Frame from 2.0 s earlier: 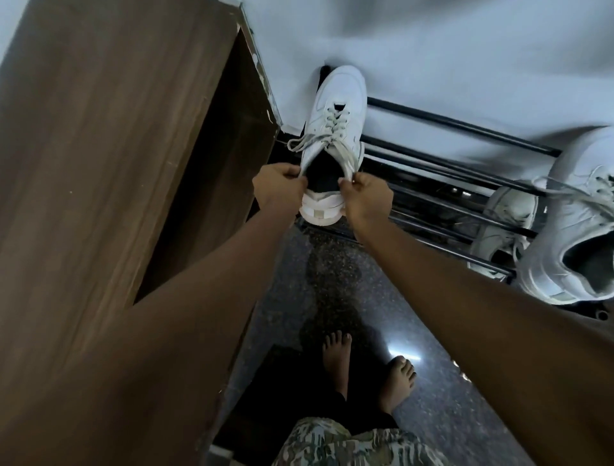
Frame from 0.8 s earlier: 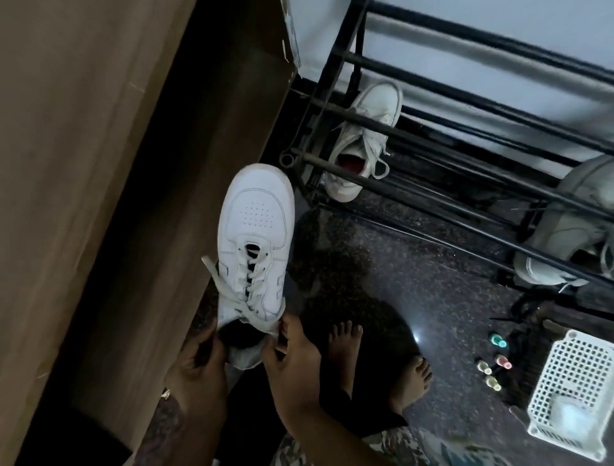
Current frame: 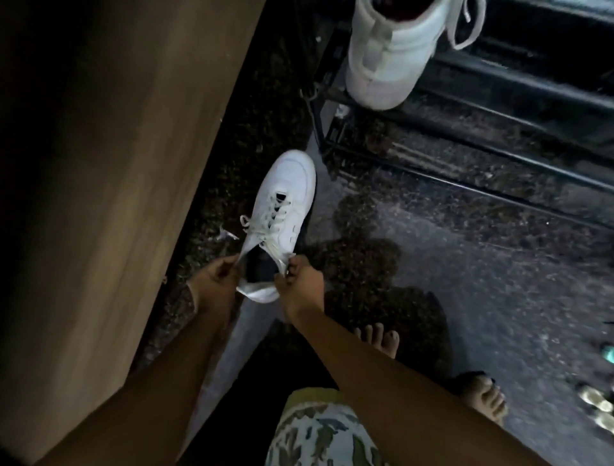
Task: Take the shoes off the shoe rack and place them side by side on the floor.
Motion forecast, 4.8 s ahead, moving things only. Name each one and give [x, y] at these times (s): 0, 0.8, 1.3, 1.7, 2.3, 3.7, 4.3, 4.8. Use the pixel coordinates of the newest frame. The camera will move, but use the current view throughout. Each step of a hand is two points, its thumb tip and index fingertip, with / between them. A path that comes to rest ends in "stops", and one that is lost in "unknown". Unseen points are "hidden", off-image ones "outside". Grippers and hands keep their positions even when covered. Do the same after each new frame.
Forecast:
white low-top sneaker: hidden hidden hidden hidden outside [359, 251] [362, 260] [362, 260]
white high-top sneaker with pink heel: [398, 43] [398, 43] [398, 43] [398, 43] [398, 43] [398, 43] outside [499, 123]
left hand: [234, 268]/[234, 255] [276, 220]/[275, 212] unknown
right hand: [276, 274]/[285, 263] [357, 225]/[354, 221] unknown

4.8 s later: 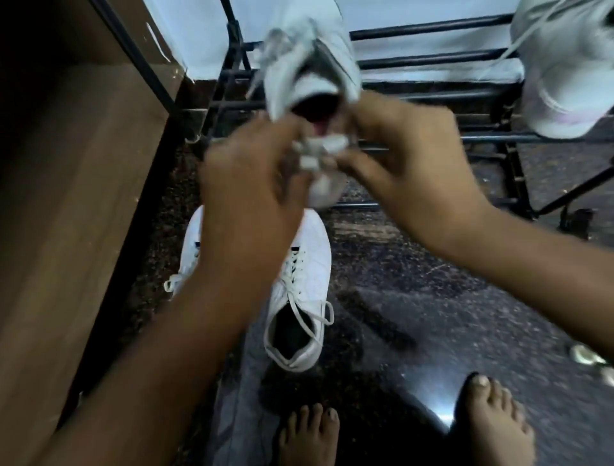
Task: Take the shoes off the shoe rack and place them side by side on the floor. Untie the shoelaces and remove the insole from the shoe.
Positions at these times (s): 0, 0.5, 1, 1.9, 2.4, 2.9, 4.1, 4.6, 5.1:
white high-top sneaker with pink heel: [312, 91] [406, 296] [396, 292] [394, 281] stops
white high-top sneaker with pink heel: [566, 65] [566, 65] [566, 65] [576, 45] outside [533, 309] [493, 276] [480, 270] [480, 270]
left hand: [272, 258]/[278, 253] [418, 370]/[428, 362] [398, 361]/[404, 359] [578, 94]/outside outside [565, 400]/[573, 383] [500, 355]/[513, 326] [485, 380]/[482, 331] [240, 285]/[240, 279]
right hand: [333, 149]/[338, 139] [447, 368]/[435, 354] [419, 360]/[407, 344] [597, 77]/outside outside [595, 405]/[571, 389] [510, 350]/[509, 332] unknown

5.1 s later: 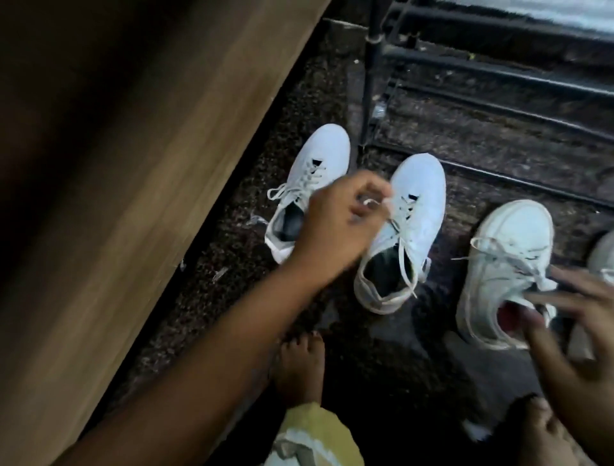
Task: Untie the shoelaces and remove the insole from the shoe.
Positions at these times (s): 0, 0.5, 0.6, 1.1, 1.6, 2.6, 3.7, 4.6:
left hand: [387, 207]/[392, 201] [275, 192]/[290, 172] [284, 195]/[297, 182] [270, 165]/[265, 173] [281, 149]/[283, 153] [315, 211]/[319, 204] [289, 210]/[287, 196] [288, 203]/[282, 187]
right hand: [526, 294]/[518, 284] [302, 211]/[315, 207] [307, 209]/[317, 213] [341, 185]/[342, 180] [304, 217]/[315, 217] [343, 244]/[349, 249] [295, 220]/[313, 207] [314, 223]/[323, 199]

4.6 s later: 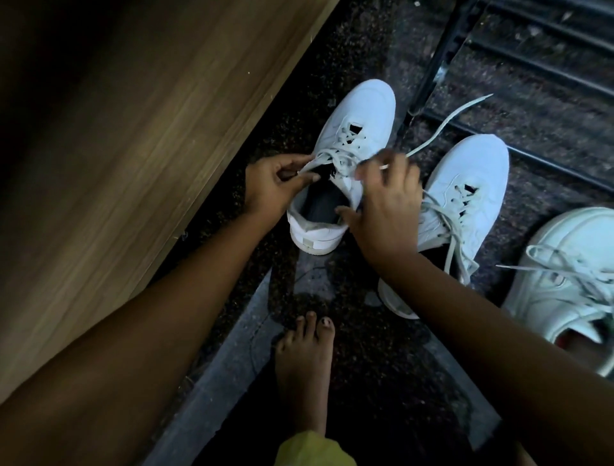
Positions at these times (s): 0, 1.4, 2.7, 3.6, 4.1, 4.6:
left hand: [316, 177]/[311, 155] [295, 209]/[294, 199] [295, 211]/[300, 197] [294, 209]/[296, 193] unknown
right hand: [345, 206]/[361, 178] [323, 212]/[328, 216] [354, 172]/[349, 179] [314, 227]/[307, 223] unknown

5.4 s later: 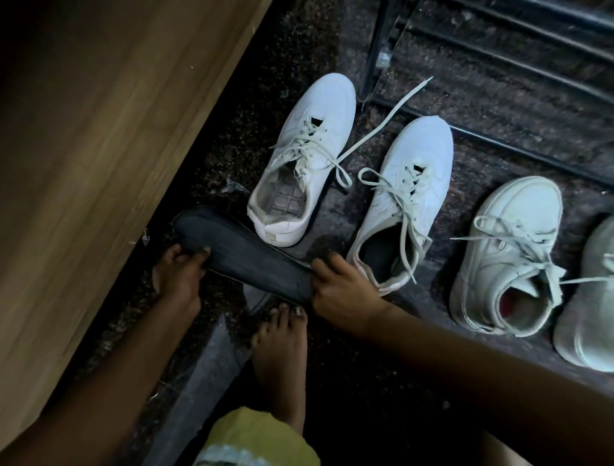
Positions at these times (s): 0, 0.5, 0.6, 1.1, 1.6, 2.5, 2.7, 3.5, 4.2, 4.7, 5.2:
white low-top sneaker: [403, 204] [403, 204] [403, 204] [422, 204] [438, 208] [416, 206] [414, 206] [406, 202] stops
dark grey insole: [245, 256] [264, 255] stops
left hand: [209, 248]/[187, 245] [381, 229]/[382, 217] [395, 225]/[398, 216] [425, 232]/[409, 256] [591, 349]/[565, 367] [407, 216]/[411, 210] [411, 162]/[413, 173] [374, 210]/[378, 183] [374, 221]/[359, 188] [355, 255]/[366, 254] [356, 253]/[371, 254]
right hand: [326, 290]/[340, 294] [406, 259]/[425, 261] [395, 261]/[416, 264] [450, 343]/[453, 347] [487, 243]/[451, 270] [483, 189]/[513, 155] [422, 246]/[430, 221] [409, 236]/[437, 216] [398, 245]/[408, 231] [353, 253]/[356, 251] [353, 245]/[359, 245]

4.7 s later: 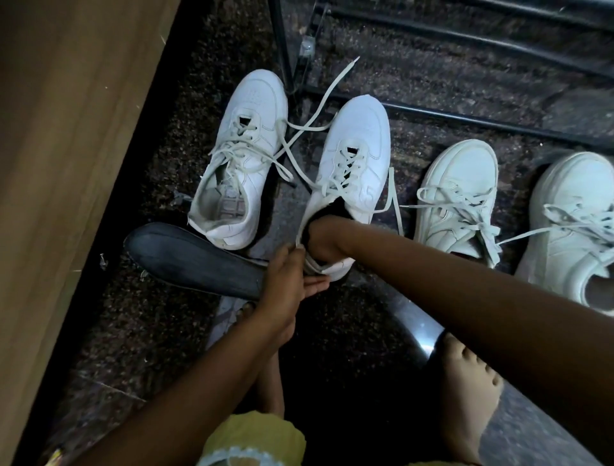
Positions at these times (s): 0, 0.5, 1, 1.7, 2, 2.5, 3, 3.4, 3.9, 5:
left hand: [301, 246]/[312, 243] [301, 244]/[314, 242] [302, 250]/[313, 239] [302, 249]/[318, 237] [303, 249]/[319, 236] [301, 250]/[312, 230] [302, 248]/[309, 229] [302, 249]/[315, 231] [304, 251]/[314, 232] [308, 245]/[315, 222]
right hand: [304, 244]/[311, 241] [303, 236]/[313, 235] [311, 234]/[315, 233] [310, 251]/[320, 250] [320, 250]/[326, 248] [318, 254]/[303, 251] [321, 255]/[317, 248] [321, 262]/[315, 255] [315, 253]/[320, 251] [346, 237]/[344, 233]

